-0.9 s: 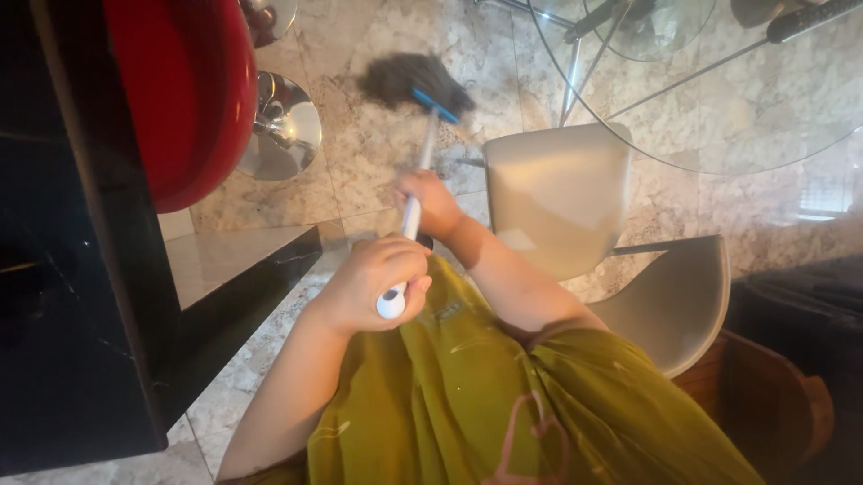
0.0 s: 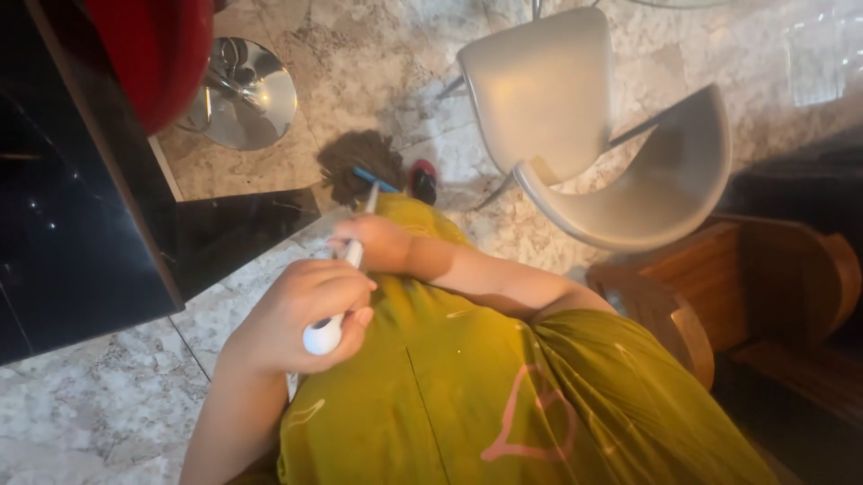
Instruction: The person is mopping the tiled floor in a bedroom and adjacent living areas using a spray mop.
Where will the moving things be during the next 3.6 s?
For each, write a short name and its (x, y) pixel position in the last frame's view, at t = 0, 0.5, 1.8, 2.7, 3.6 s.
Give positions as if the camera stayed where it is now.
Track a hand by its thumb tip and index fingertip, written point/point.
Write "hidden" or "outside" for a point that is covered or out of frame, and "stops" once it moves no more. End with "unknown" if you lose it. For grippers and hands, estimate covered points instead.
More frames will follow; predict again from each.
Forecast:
mop with white handle and dark head: (371, 202) (465, 184) (511, 293) (508, 274) (475, 302)
beige plastic chair: (573, 135) (573, 135) (585, 139) (582, 135) (675, 226)
left hand: (360, 312)/(353, 309) (436, 291)/(427, 290) (590, 304)/(579, 305) (560, 309)/(549, 312) (580, 448)/(576, 454)
right hand: (334, 255)/(346, 252) (427, 203)/(430, 220) (547, 221)/(543, 212) (525, 216)/(513, 204) (422, 325)/(417, 307)

